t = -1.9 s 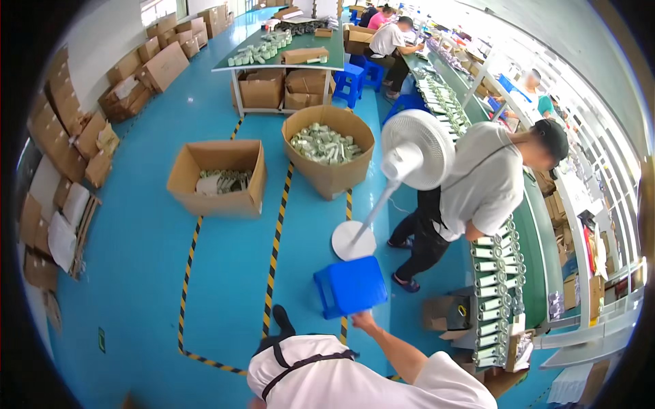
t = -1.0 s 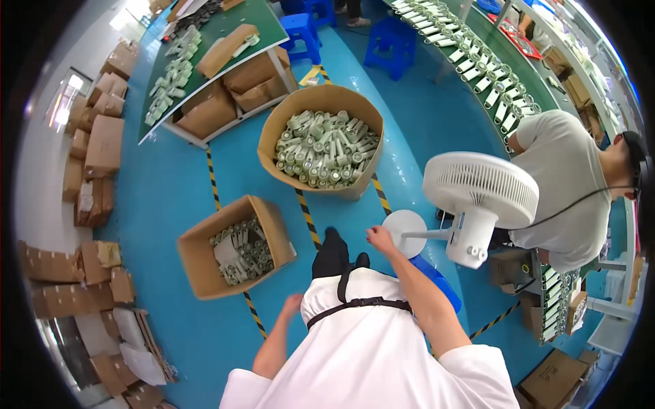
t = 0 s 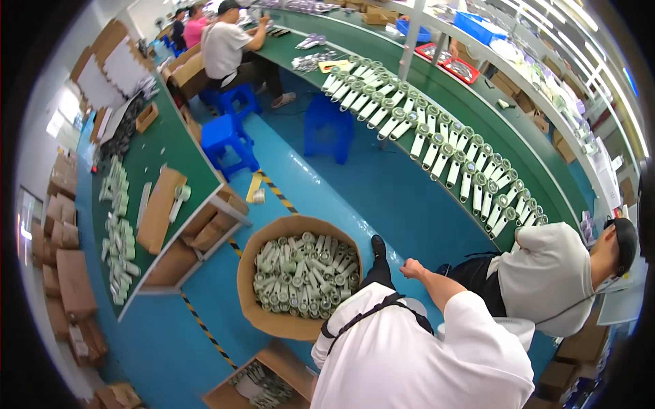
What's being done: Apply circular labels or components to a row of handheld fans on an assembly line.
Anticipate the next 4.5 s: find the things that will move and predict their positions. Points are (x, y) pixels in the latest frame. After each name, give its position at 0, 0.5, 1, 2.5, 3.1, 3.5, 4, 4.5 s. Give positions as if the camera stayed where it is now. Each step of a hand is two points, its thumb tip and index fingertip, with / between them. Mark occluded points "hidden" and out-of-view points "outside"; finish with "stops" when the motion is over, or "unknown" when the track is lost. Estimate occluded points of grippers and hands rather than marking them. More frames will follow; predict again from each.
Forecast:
toothed silver disc with blue film: hidden hidden hidden hidden (310, 71) (312, 73) (304, 72) (282, 63)
left hand: (296, 352)/(300, 355) (304, 269)/(307, 272) (322, 284)/(324, 286) (226, 132)/(229, 135) (228, 113)/(230, 117) (238, 128)/(241, 132) (255, 88)/(257, 91) (283, 60)/(282, 60)
right hand: (398, 268)/(402, 273) (408, 245)/(408, 250) (381, 203)/(381, 209) (307, 73)/(311, 69) (314, 68)/(312, 72) (315, 71)/(312, 75) (306, 70)/(305, 73) (286, 62)/(285, 66)

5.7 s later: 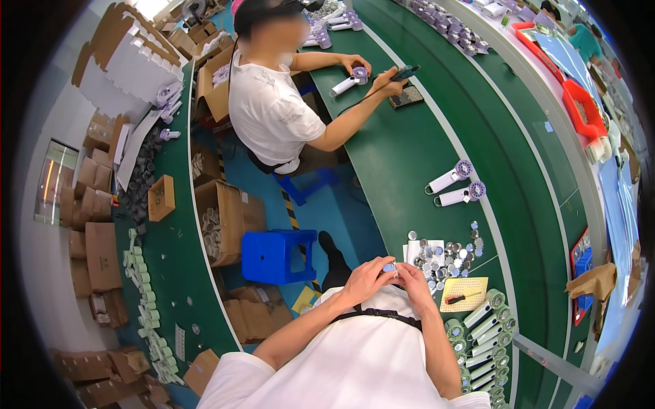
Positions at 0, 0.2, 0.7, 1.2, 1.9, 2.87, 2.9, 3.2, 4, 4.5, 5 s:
round silver cap: hidden hidden (378, 266) (377, 262) (382, 263) (383, 263) (383, 263) (381, 263) (411, 277) (417, 287) (414, 281)
toothed silver disc with blue film: (389, 268) (390, 271) (386, 268) (389, 265) (390, 263) (388, 264) (388, 264) (415, 262) (423, 294) (434, 299) (425, 300)
left hand: (392, 273)/(392, 259) (392, 275)/(391, 262) (382, 270)/(382, 257) (382, 269)/(377, 254) (383, 271)/(385, 257) (384, 271)/(386, 257) (384, 271)/(386, 257) (383, 269)/(381, 256) (405, 282)/(415, 275) (413, 292)/(421, 285) (412, 288)/(417, 278)
right hand: (398, 265)/(389, 267) (399, 268)/(390, 269) (391, 265)/(383, 266) (396, 263)/(387, 264) (401, 260)/(388, 263) (399, 259)/(387, 266) (400, 259)/(388, 265) (425, 257)/(412, 263) (431, 294)/(421, 294) (435, 296)/(426, 296) (426, 299)/(421, 299)

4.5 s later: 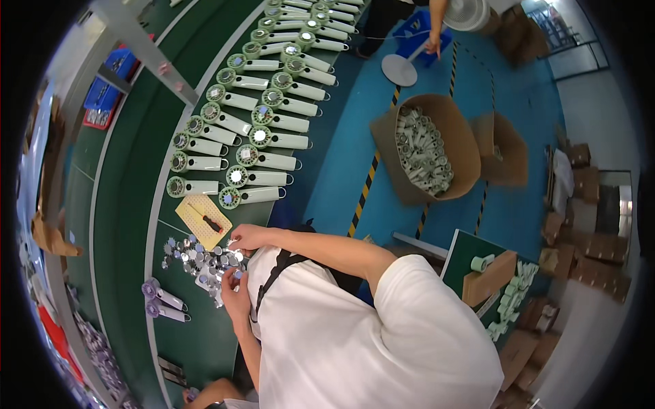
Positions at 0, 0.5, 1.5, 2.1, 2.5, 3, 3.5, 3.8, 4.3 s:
flat white packet: (219, 287) (219, 287) (219, 287) (215, 278) (204, 287) (182, 283) (198, 266) (200, 246) (178, 218)
left hand: (244, 276)/(235, 271) (243, 279)/(235, 279) (224, 288)/(209, 296) (229, 283)/(216, 291) (223, 280)/(207, 286) (220, 277)/(210, 282) (236, 255)/(243, 273) (227, 260)/(233, 266) (224, 288)/(214, 291)
right hand: (229, 251)/(237, 251) (239, 249)/(245, 248) (216, 273)/(213, 267) (204, 275)/(203, 271) (190, 279)/(188, 274) (165, 264)/(164, 258) (188, 240)/(190, 238) (196, 217)/(197, 218) (188, 190)/(189, 191)

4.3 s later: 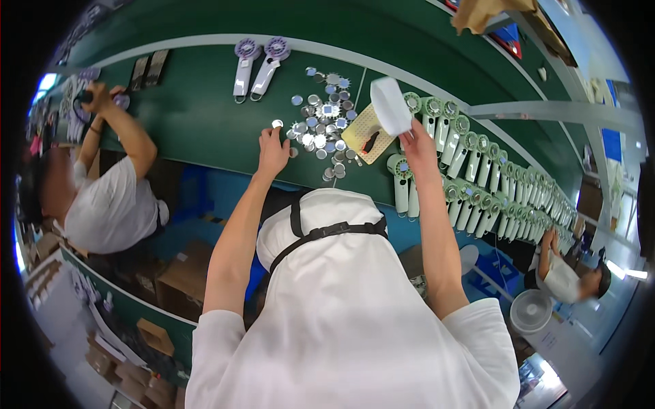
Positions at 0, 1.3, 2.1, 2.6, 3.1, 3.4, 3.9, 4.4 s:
flat white packet: (390, 105) (377, 90) stops
left hand: (287, 140)/(280, 127) (302, 106)/(302, 94) (288, 136)/(281, 119) (299, 166)/(307, 149) (313, 179)/(329, 168) (331, 159)/(351, 151) (339, 170)/(350, 162) (414, 254)/(412, 250)
right hand: (416, 120)/(409, 117) (332, 110)/(340, 96) (354, 177)/(363, 173) (335, 160)/(350, 159) (294, 286)/(292, 286) (266, 277)/(264, 277) (314, 283)/(310, 282) (338, 283)/(333, 282)

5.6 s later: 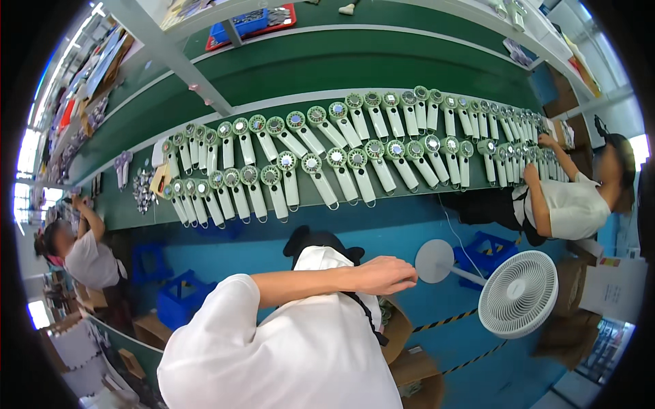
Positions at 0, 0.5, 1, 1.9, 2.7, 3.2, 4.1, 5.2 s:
left hand: (412, 285)/(412, 281) (440, 286)/(438, 281) (419, 261)/(417, 256) (291, 166)/(288, 159) (295, 166)/(292, 158) (261, 163)/(257, 159) (220, 187)/(218, 188) (227, 198)/(228, 194)
right hand: (382, 306)/(379, 306) (398, 309)/(396, 309) (396, 294)/(393, 294) (386, 299)/(384, 299) (387, 295)/(385, 294) (393, 280)/(392, 281) (388, 286)/(385, 286) (366, 281)/(365, 282)

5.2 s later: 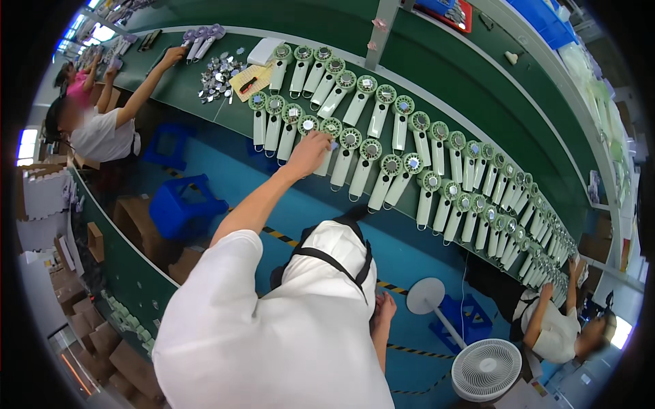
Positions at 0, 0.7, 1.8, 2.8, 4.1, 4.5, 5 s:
toothed silver disc with blue film: hidden hidden hidden (235, 116) (325, 156) (320, 158) (338, 137)
left hand: (323, 150)/(327, 147) (241, 119)/(239, 119) (227, 93)/(222, 82) (232, 112)/(242, 110) (316, 146)/(320, 155) (319, 149)/(321, 152) (321, 160)/(331, 142)
right hand: (385, 292)/(382, 292) (340, 277)/(338, 276) (296, 221)/(296, 223) (229, 126)/(238, 115) (331, 161)/(328, 161) (329, 157)/(327, 159) (344, 137)/(344, 139)

